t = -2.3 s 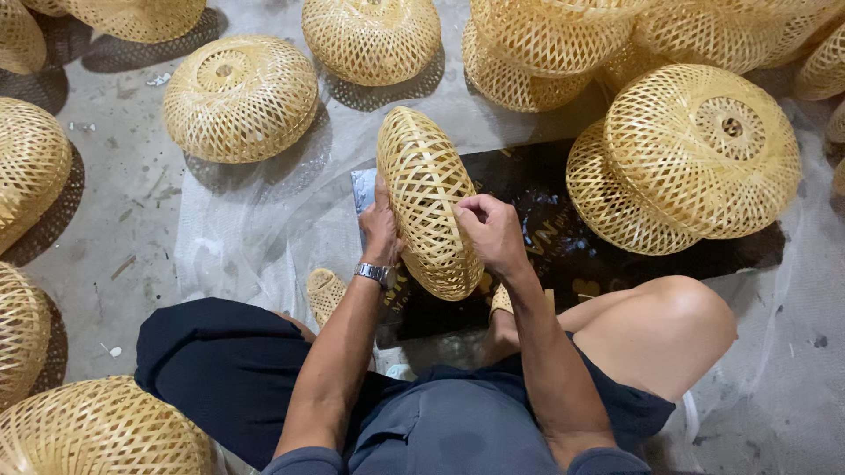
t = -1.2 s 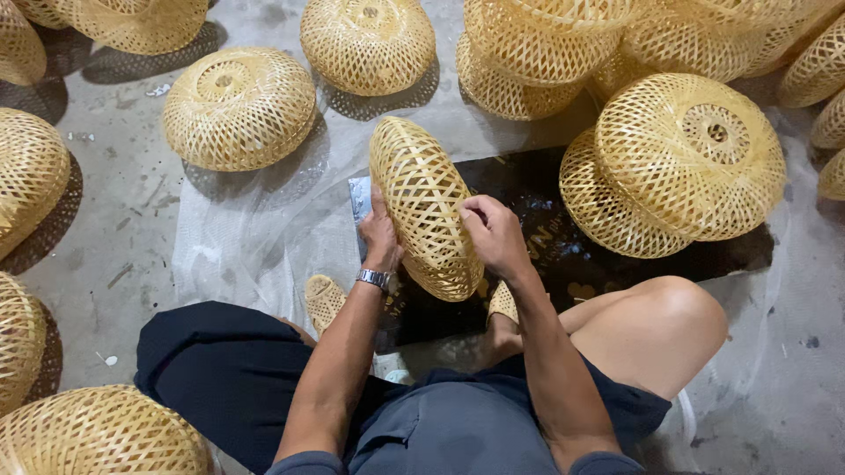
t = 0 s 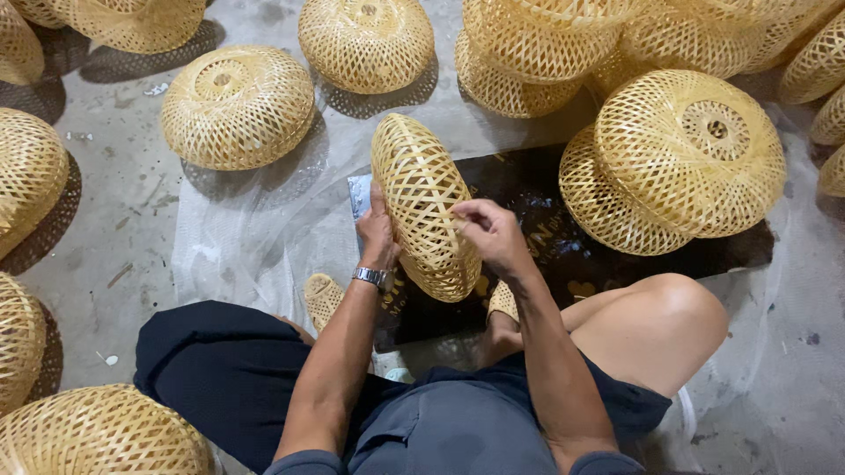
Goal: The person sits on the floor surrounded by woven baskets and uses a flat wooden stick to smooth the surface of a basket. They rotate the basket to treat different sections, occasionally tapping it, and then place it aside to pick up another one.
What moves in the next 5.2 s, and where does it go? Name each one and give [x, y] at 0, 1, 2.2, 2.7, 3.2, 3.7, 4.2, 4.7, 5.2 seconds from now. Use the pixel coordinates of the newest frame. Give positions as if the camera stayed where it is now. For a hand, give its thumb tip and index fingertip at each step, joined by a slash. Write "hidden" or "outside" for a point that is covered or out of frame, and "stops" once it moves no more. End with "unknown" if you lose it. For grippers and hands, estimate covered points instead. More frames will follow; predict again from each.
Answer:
round woven bamboo basket: [425, 207] [425, 196] [410, 208] [412, 187] [433, 180] [410, 190] [413, 184] [426, 183] [412, 203]
left hand: [373, 187]/[396, 197] [379, 206]/[396, 201] [357, 191]/[388, 204] [358, 201]/[392, 207] [387, 210]/[384, 229] [343, 187]/[382, 196] [359, 195]/[384, 203] [303, 157]/[315, 161] [314, 214]/[297, 177]
right hand: [458, 223]/[453, 212] [468, 208]/[462, 194] [473, 210]/[454, 211] [495, 185]/[466, 184] [513, 164]/[470, 152] [479, 170]/[446, 170] [467, 166]/[450, 160] [421, 193]/[445, 146] [407, 219]/[409, 172]

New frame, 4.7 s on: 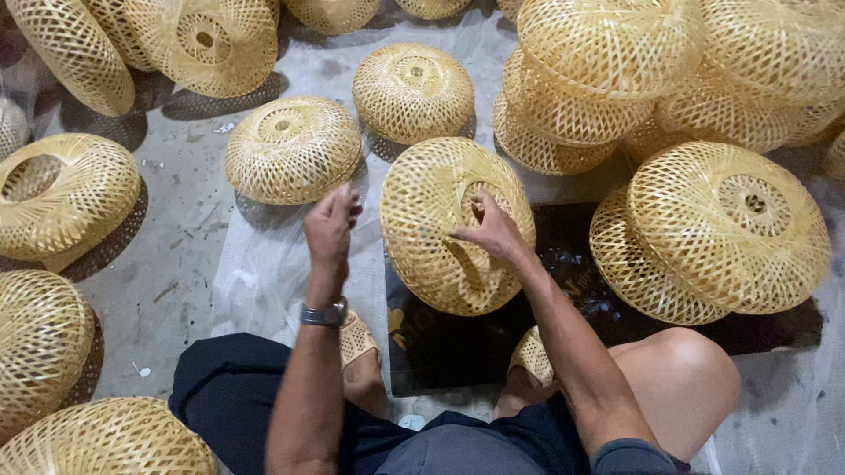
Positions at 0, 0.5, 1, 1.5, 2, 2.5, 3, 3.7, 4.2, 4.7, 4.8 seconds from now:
round woven bamboo basket: [456, 226] [436, 242] [417, 188] [404, 64] [401, 50] [393, 41] [446, 49] stops
round woven bamboo basket: [108, 445] [108, 445] [108, 445] [108, 445] [108, 445] [108, 445] [108, 445] [108, 445] outside outside outside
left hand: [344, 192]/[355, 197] [348, 246]/[337, 210] [372, 289]/[367, 239] [383, 303]/[397, 271] [396, 271]/[388, 251] [395, 263]/[387, 242] [381, 270]/[392, 242] [212, 311]/[156, 291] [162, 424]/[70, 455] [163, 402]/[94, 416] [163, 378]/[130, 388]
right hand: [449, 234]/[477, 192] [433, 258]/[441, 213] [422, 218]/[423, 176] [408, 112]/[408, 69] [403, 87]/[402, 44] [394, 68]/[396, 35] [396, 151]/[399, 154] [482, 244]/[467, 220] [486, 239]/[475, 215] [488, 231]/[478, 208] [488, 229]/[477, 206]

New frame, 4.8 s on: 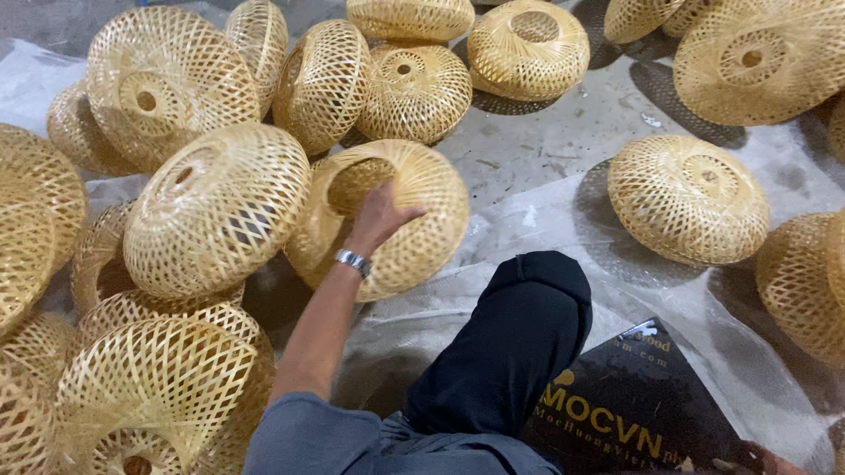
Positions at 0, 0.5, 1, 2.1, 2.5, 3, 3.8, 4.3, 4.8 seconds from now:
round woven bamboo basket: [375, 219] [575, 149] [782, 377] [679, 395] [677, 388] [680, 398] [687, 408] [699, 417] [696, 413]
left hand: [425, 215]/[404, 194] [637, 182]/[619, 120] outside [700, 356]/[698, 371] [688, 347]/[693, 346] [701, 355]/[699, 347] [707, 377]/[717, 387] [728, 407]/[734, 382] [749, 441]/[769, 410]
right hand: [712, 450]/[729, 420] outside/[732, 447] outside outside/[784, 466] outside/[752, 458] outside/[755, 462] outside/[775, 467] outside/[794, 473] outside

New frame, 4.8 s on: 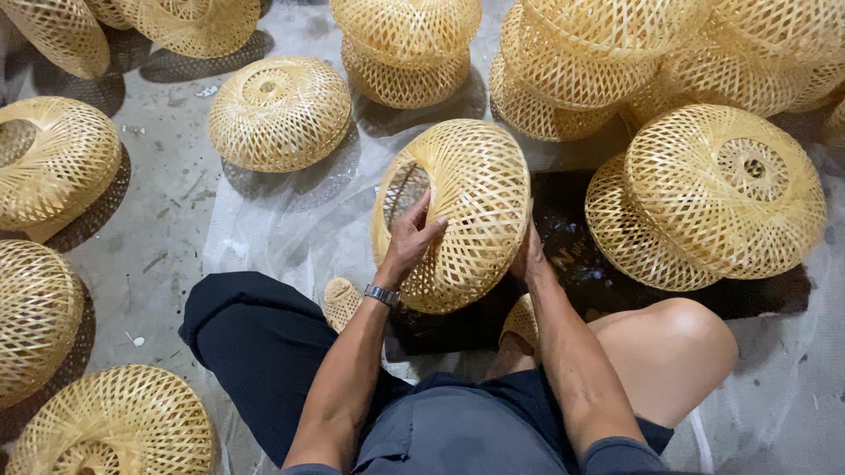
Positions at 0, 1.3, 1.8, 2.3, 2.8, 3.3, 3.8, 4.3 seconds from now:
round woven bamboo basket: [452, 215] [456, 218] [457, 208] [457, 209] [461, 224] [454, 256] stops
left hand: [444, 219]/[435, 188] [383, 206]/[429, 211] [406, 218]/[421, 227] [396, 217]/[411, 214] [389, 235]/[397, 227] [385, 257]/[379, 263] [395, 255]/[362, 265] [392, 259]/[366, 271]
right hand: [525, 206]/[498, 200] [535, 190]/[501, 200] [521, 193]/[489, 195] [509, 196]/[499, 196] [451, 233]/[474, 203] [449, 252]/[456, 240] [414, 275]/[423, 251] [394, 288]/[403, 258]

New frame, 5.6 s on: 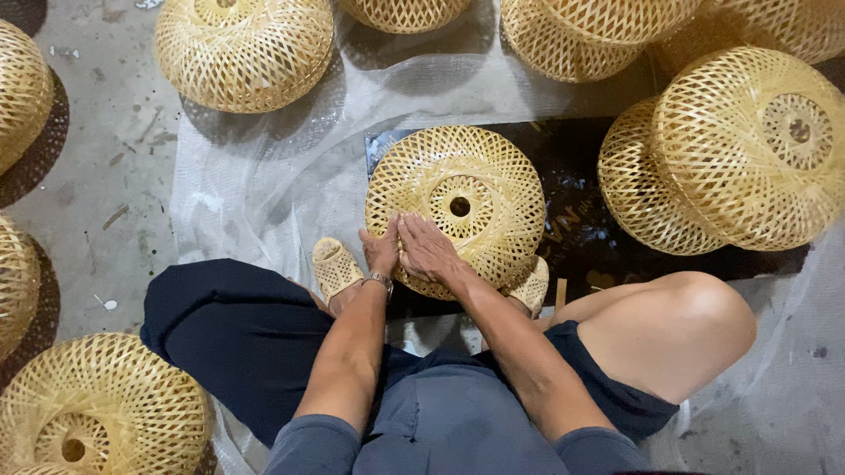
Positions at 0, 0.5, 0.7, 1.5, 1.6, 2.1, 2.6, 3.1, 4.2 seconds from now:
left hand: [398, 217]/[357, 230] [397, 217]/[358, 229] [398, 216]/[359, 227] [403, 218]/[362, 205] [410, 215]/[372, 195] [432, 227]/[401, 195] [432, 224]/[402, 195] [424, 233]/[412, 195] [445, 232]/[423, 195]
right hand: [405, 254]/[403, 220] [406, 254]/[401, 218] [414, 239]/[415, 201] [462, 212]/[501, 178] [460, 217]/[499, 185] [457, 220]/[496, 188] [455, 214]/[496, 186] [409, 203]/[442, 166] [460, 217]/[503, 195]

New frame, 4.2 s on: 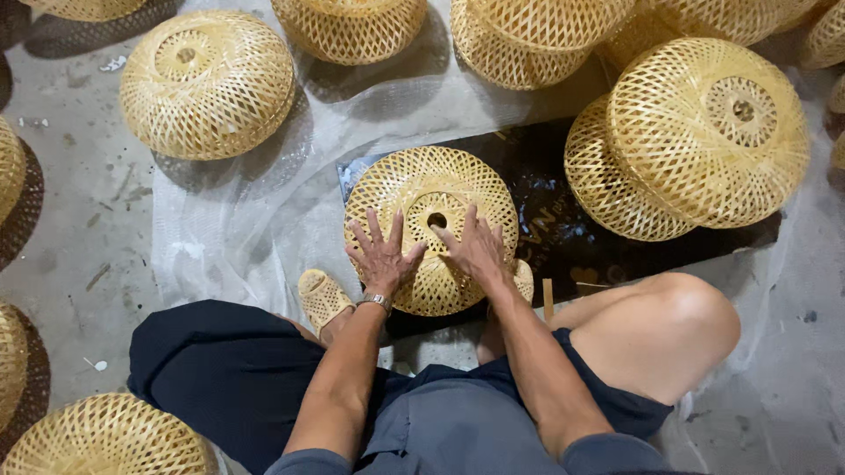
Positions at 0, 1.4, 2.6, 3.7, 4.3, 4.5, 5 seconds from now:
round woven bamboo basket: [430, 230] [429, 228] [436, 232] [439, 226] [428, 216] stops
left hand: [424, 245]/[398, 213] [427, 261]/[397, 211] [409, 262]/[377, 222] [421, 264]/[357, 220] [368, 242]/[333, 238] stops
right hand: [436, 230]/[476, 202] [409, 280]/[451, 234] [375, 267]/[410, 234] [562, 200]/[564, 160] [639, 278]/[656, 275] [649, 290]/[663, 289] [672, 280]/[684, 283]

